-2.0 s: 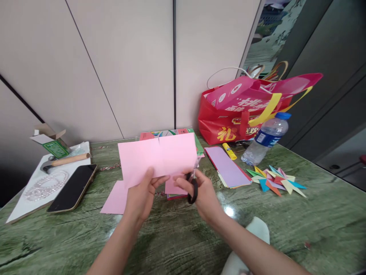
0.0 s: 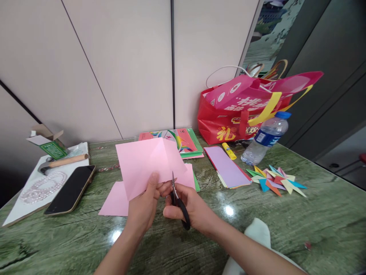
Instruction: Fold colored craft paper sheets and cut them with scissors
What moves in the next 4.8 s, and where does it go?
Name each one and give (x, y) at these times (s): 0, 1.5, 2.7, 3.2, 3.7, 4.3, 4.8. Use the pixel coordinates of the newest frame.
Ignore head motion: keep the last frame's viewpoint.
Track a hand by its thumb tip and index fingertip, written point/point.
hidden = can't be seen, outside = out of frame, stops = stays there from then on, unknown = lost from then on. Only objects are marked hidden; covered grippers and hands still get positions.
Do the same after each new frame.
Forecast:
right hand: (163, 217)/(165, 198) (165, 209)/(169, 200) (165, 206)/(170, 203) (163, 211)/(164, 200) (162, 210)/(166, 195) (163, 211)/(165, 195) (163, 207)/(165, 195)

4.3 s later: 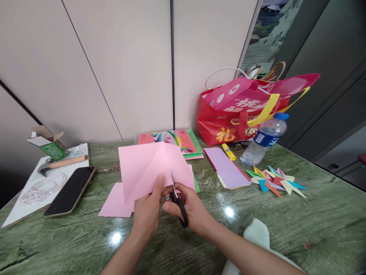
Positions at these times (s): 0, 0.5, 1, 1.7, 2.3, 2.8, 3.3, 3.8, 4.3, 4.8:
black-handled scissors: (177, 200) (177, 199) (177, 198) (177, 199) (179, 197) (179, 196) (179, 195) stops
pink paper sheet: (153, 168) (153, 168) (153, 168) (156, 168) (160, 169) (159, 169) (161, 170) stops
left hand: (165, 176)/(164, 176) (165, 177)/(164, 178) (166, 176)/(167, 181) (167, 178)/(166, 178) (168, 179)/(163, 174) (169, 179)/(167, 178) (169, 180)/(167, 181) (171, 181)/(171, 184) (170, 181)/(171, 184) (173, 181)/(174, 189)
right hand: (163, 212)/(165, 196) (163, 208)/(165, 196) (163, 206)/(165, 197) (165, 207)/(166, 194) (163, 205)/(166, 189) (164, 204)/(167, 191) (165, 203)/(167, 191) (166, 204)/(168, 190) (165, 200)/(167, 191) (166, 200)/(167, 194)

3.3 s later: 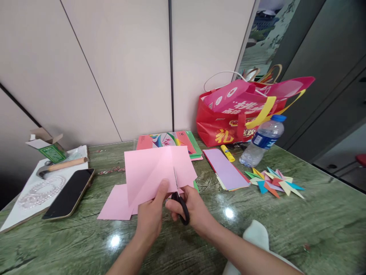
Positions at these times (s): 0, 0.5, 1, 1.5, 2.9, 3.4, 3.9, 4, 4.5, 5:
black-handled scissors: (178, 197) (180, 197) (180, 197) (180, 196) hidden hidden (178, 204) (174, 205) (173, 204) (181, 196)
pink paper sheet: (160, 172) (160, 172) (160, 172) (161, 172) (140, 164) (142, 165) (149, 167) (150, 167) (155, 167) (167, 171)
left hand: (168, 182)/(167, 183) (170, 183)/(171, 186) (170, 183)/(170, 186) (172, 183)/(173, 191) (147, 172)/(145, 163) (146, 172)/(142, 164) unknown

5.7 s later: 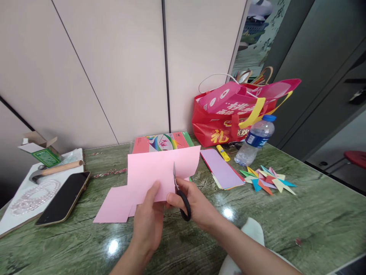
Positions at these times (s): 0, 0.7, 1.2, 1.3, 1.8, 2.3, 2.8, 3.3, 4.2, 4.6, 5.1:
left hand: (159, 182)/(157, 174) (161, 184)/(157, 173) (160, 184)/(155, 173) (160, 184)/(155, 173) (161, 183)/(158, 173) (161, 183)/(161, 174) (161, 183)/(162, 178) (162, 184)/(164, 180) (163, 184)/(166, 181) stops
right hand: (167, 200)/(161, 190) (169, 207)/(162, 188) (169, 203)/(162, 189) (168, 204)/(162, 190) (168, 201)/(162, 191) (167, 200)/(165, 194) (167, 200)/(166, 194) (166, 198)/(166, 194) stops

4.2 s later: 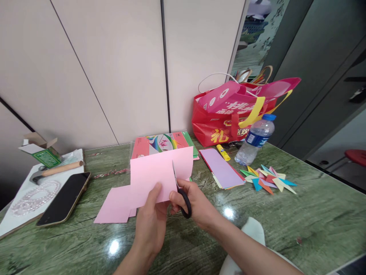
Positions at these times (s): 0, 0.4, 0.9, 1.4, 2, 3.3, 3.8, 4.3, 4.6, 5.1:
black-handled scissors: (179, 189) (179, 189) (179, 190) (179, 189) (179, 189) (179, 188) (178, 192) (199, 170) stops
pink paper sheet: (161, 176) (161, 176) (161, 176) (161, 176) (159, 176) (158, 176) (148, 178) (124, 171) (125, 169) (150, 168)
small pink paper square: hidden hidden hidden hidden hidden hidden (183, 165) (165, 165) (168, 165) (178, 162)
left hand: (163, 184)/(166, 180) (164, 184)/(167, 181) (163, 184)/(167, 183) (163, 185)/(168, 183) (163, 184)/(166, 183) (163, 183)/(164, 181) (158, 182)/(162, 176) (133, 174)/(130, 162) (134, 173)/(131, 161) (148, 177)/(146, 168)
right hand: (168, 197)/(166, 195) (168, 195)/(166, 195) (167, 196)/(167, 196) (168, 195)/(167, 197) (167, 195)/(167, 197) (167, 196)/(167, 196) (168, 201)/(168, 200) (187, 166)/(189, 167) (183, 172)/(189, 162) (186, 169)/(188, 165)

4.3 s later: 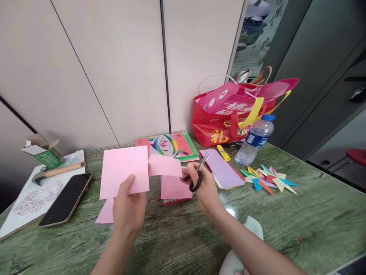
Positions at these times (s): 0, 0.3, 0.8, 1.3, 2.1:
black-handled scissors: (198, 170) (197, 170) (198, 169) (193, 174) (186, 180)
pink paper sheet: (125, 171) (126, 170) (150, 168) (152, 173) (157, 175)
small pink paper square: (165, 166) (169, 166) (178, 163) (176, 170) (161, 173)
left hand: (134, 175)/(131, 162) (135, 174)/(132, 162) (148, 177)/(147, 169) (159, 183)/(151, 166) (145, 175)/(145, 178)
right hand: (187, 166)/(189, 167) (183, 172)/(189, 162) (186, 169)/(188, 165) (178, 175)/(183, 170) (173, 184)/(177, 175)

